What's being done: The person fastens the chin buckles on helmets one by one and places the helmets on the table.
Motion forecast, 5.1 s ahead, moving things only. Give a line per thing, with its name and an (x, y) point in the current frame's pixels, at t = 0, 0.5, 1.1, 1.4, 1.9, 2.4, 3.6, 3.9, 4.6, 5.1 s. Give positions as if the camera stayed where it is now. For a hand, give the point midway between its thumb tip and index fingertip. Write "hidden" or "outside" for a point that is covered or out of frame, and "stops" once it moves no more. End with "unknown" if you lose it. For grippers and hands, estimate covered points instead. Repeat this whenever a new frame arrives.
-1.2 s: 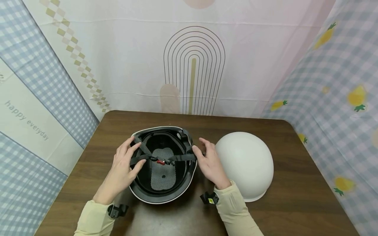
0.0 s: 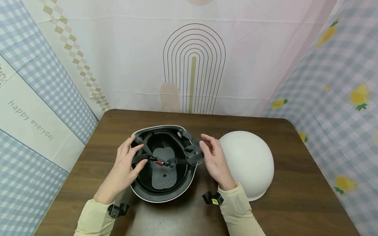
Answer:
right hand: (202, 138) (195, 140) (194, 142) (195, 139) (194, 140) (194, 140) (184, 144) (184, 145) (168, 149) (163, 149)

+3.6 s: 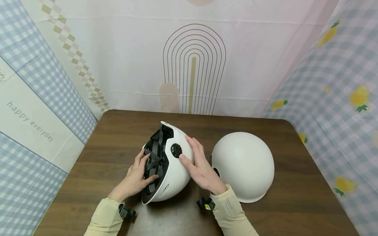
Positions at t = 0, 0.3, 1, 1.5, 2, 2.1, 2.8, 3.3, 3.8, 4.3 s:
right hand: (184, 146) (184, 146) (168, 150) (163, 150) (174, 147) (178, 147) (190, 146) (190, 146) (192, 142) (192, 141)

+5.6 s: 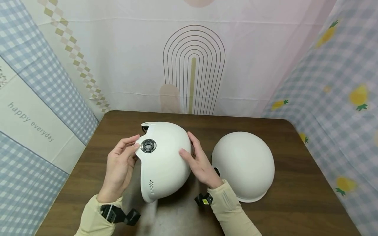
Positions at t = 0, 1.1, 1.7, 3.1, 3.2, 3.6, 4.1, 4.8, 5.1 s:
white helmet with black chin strap: (166, 161) (166, 160) (162, 160) (159, 163) (159, 163) stops
left hand: (141, 139) (139, 140) (135, 140) (141, 142) (142, 143) (145, 142) (148, 146) (151, 148) (150, 149)
right hand: (186, 140) (186, 138) (188, 143) (186, 146) (185, 147) (185, 148) (184, 150) (182, 151) (181, 151)

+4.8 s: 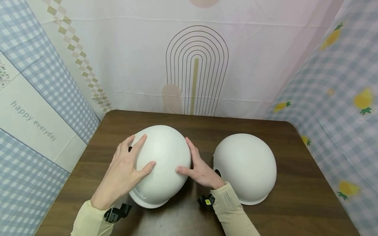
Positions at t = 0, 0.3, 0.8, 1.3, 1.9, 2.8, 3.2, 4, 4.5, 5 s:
left hand: (152, 149) (151, 150) (151, 150) (150, 151) (148, 150) (143, 152) (146, 149) (145, 149) (145, 150) (143, 152)
right hand: (183, 152) (183, 152) (182, 153) (181, 153) (182, 154) (179, 154) (177, 155) (174, 154) stops

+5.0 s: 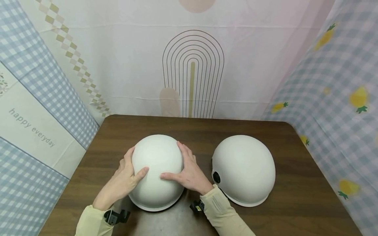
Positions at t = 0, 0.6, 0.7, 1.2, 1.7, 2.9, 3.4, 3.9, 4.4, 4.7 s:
left hand: (142, 156) (142, 157) (142, 157) (141, 157) (150, 156) (177, 152) (224, 159) (239, 156) (244, 159) (244, 159)
right hand: (171, 157) (170, 157) (170, 157) (168, 157) (170, 157) (225, 137) (252, 142) (272, 149) (274, 154) (273, 156)

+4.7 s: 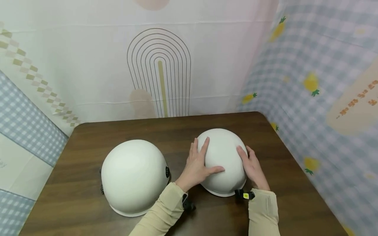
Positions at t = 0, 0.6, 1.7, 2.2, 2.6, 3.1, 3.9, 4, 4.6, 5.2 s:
white helmet with black side knob: (221, 162) (222, 162) (225, 160) (228, 160) stops
left hand: (217, 152) (217, 153) (217, 152) (217, 153) (216, 153) (214, 152) (213, 151) (212, 151) (208, 152) (209, 150)

